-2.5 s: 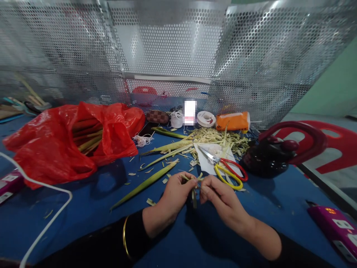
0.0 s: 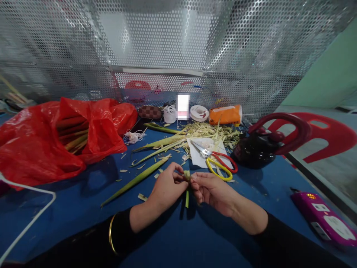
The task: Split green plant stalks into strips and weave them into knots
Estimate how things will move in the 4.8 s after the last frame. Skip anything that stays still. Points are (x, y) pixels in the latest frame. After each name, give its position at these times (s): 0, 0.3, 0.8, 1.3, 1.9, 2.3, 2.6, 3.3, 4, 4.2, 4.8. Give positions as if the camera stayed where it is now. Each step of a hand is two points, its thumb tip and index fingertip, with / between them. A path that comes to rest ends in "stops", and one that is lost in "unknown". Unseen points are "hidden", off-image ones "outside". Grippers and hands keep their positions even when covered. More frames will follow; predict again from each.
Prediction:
green woven plant-strip knot: (187, 179) (187, 183) (186, 185) (186, 190) (186, 191) (185, 190) (187, 191) (186, 193) (189, 190) stops
left hand: (187, 184)/(185, 175) (184, 184)/(188, 182) (184, 183)/(188, 186) (184, 183)/(184, 186) (187, 179)/(184, 182) (187, 180)/(186, 181) (189, 182)/(189, 184) (188, 186)/(191, 190) (192, 180)/(190, 185) (190, 182)/(190, 183) (188, 186)/(190, 186)
right hand: (189, 176)/(194, 183) (189, 177)/(195, 184) (189, 178)/(194, 184) (190, 180)/(193, 185) (191, 182)/(194, 186) (190, 182)/(193, 189) (190, 181)/(194, 189) (188, 176)/(188, 182) (193, 179)/(197, 183) (192, 182)/(196, 186) (194, 176)/(191, 176)

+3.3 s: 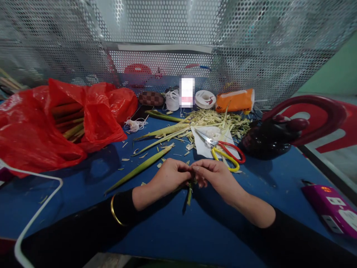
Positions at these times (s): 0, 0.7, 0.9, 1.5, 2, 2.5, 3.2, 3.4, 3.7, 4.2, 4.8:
green woven plant-strip knot: (190, 183) (193, 181) (193, 180) (192, 180) (192, 179) (193, 178) (192, 176) (192, 175) (190, 175) (187, 172) (188, 176)
left hand: (192, 176)/(194, 180) (196, 171)/(194, 175) (194, 173)/(194, 173) (191, 176)/(193, 176) (193, 173)/(191, 174) (191, 173)/(190, 173) (191, 172)/(189, 173) (191, 171)/(189, 173) (185, 169)/(187, 170) (182, 163)/(183, 166) (189, 165)/(189, 170)
right hand: (192, 167)/(192, 172) (197, 170)/(201, 174) (196, 172)/(200, 176) (198, 167)/(195, 166) (196, 171)/(193, 168) (196, 170)/(193, 166) (196, 169)/(194, 170) (196, 166)/(196, 167) (199, 168)/(199, 174) (201, 173)/(202, 181) (198, 169)/(198, 175)

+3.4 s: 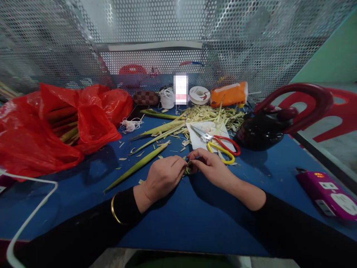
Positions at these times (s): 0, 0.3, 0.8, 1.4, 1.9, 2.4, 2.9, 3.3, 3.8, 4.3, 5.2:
left hand: (186, 166)/(185, 168) (181, 164)/(183, 166) (178, 159)/(179, 162) (184, 160)/(185, 165) (183, 163)/(183, 168) (185, 162)/(184, 166) (186, 167)/(188, 168) (187, 167)/(186, 169) (187, 161)/(186, 168) (187, 165)/(185, 165) (182, 165)/(184, 165)
right hand: (192, 161)/(191, 162) (194, 162)/(194, 168) (196, 167)/(197, 174) (193, 164)/(193, 169) (197, 170)/(194, 173) (191, 163)/(193, 169) (188, 162)/(190, 167) (191, 159)/(187, 158) (191, 164)/(192, 170) (192, 169)/(191, 174) (193, 167)/(186, 161)

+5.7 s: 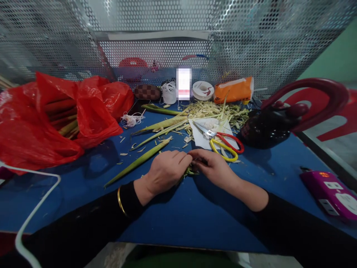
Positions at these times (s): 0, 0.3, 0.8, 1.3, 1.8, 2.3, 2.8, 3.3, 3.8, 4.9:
right hand: (193, 162)/(186, 160) (194, 164)/(186, 164) (195, 161)/(186, 160) (194, 161)/(189, 165) (196, 159)/(191, 162) (196, 161)/(189, 164) (193, 161)/(190, 160) (193, 160)/(193, 165) (193, 161)/(193, 165) (192, 159)/(187, 161)

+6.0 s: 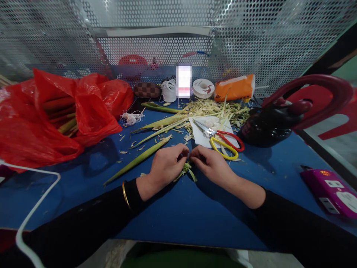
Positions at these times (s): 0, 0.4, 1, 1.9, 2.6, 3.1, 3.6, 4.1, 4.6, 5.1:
green woven plant-strip knot: (187, 167) (188, 167) (185, 166) (187, 167) (185, 168) (183, 165) (183, 167) (183, 159) stops
left hand: (183, 157)/(188, 156) (186, 158)/(189, 157) (178, 157)/(183, 154) (188, 150)/(182, 160) (187, 155)/(180, 160) (183, 153)/(180, 160) (184, 151)/(182, 159) (192, 159)/(191, 158) (185, 165)/(189, 163) (185, 163)/(185, 158)
right hand: (193, 158)/(191, 159) (191, 158)/(190, 160) (195, 165)/(198, 173) (190, 156)/(193, 161) (185, 159)/(190, 164) (185, 161)/(189, 165) (184, 163)/(190, 169) (188, 153)/(191, 159) (190, 152)/(191, 157) (188, 154)/(191, 160)

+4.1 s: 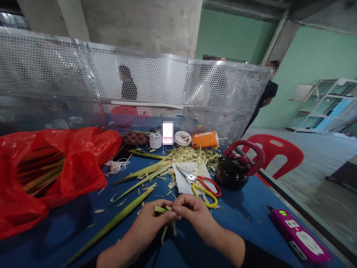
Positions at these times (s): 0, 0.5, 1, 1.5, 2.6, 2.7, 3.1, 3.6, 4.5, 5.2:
green woven plant-strip knot: (170, 214) (168, 216) (170, 217) (169, 219) (173, 220) (173, 221) (171, 224) (171, 226) stops
scissors with red and yellow handles: (196, 181) (196, 181) (196, 181) (196, 181) (196, 181) (196, 181) (193, 182) (198, 183) outside outside
left hand: (179, 213)/(178, 211) (172, 220)/(176, 218) (172, 218)/(172, 212) (171, 214)/(173, 213) (172, 214)/(172, 219) (172, 212)/(172, 216) stops
right hand: (174, 206)/(177, 213) (176, 205)/(177, 210) (174, 207)/(177, 214) (174, 208)/(176, 214) (179, 210)/(177, 199) (180, 214)/(176, 201) (194, 193)/(192, 187) (211, 194)/(203, 177) (229, 256)/outside (209, 248)/outside

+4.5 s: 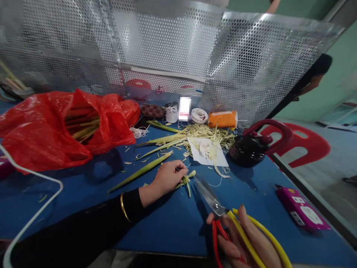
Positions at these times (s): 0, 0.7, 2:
scissors with red and yellow handles: (226, 216) (208, 210) (241, 182)
left hand: (187, 170)/(186, 174) (187, 172)/(186, 175) (188, 150)/(185, 155)
right hand: (235, 204)/(209, 220) (217, 198)/(198, 216) (259, 176)/(225, 181)

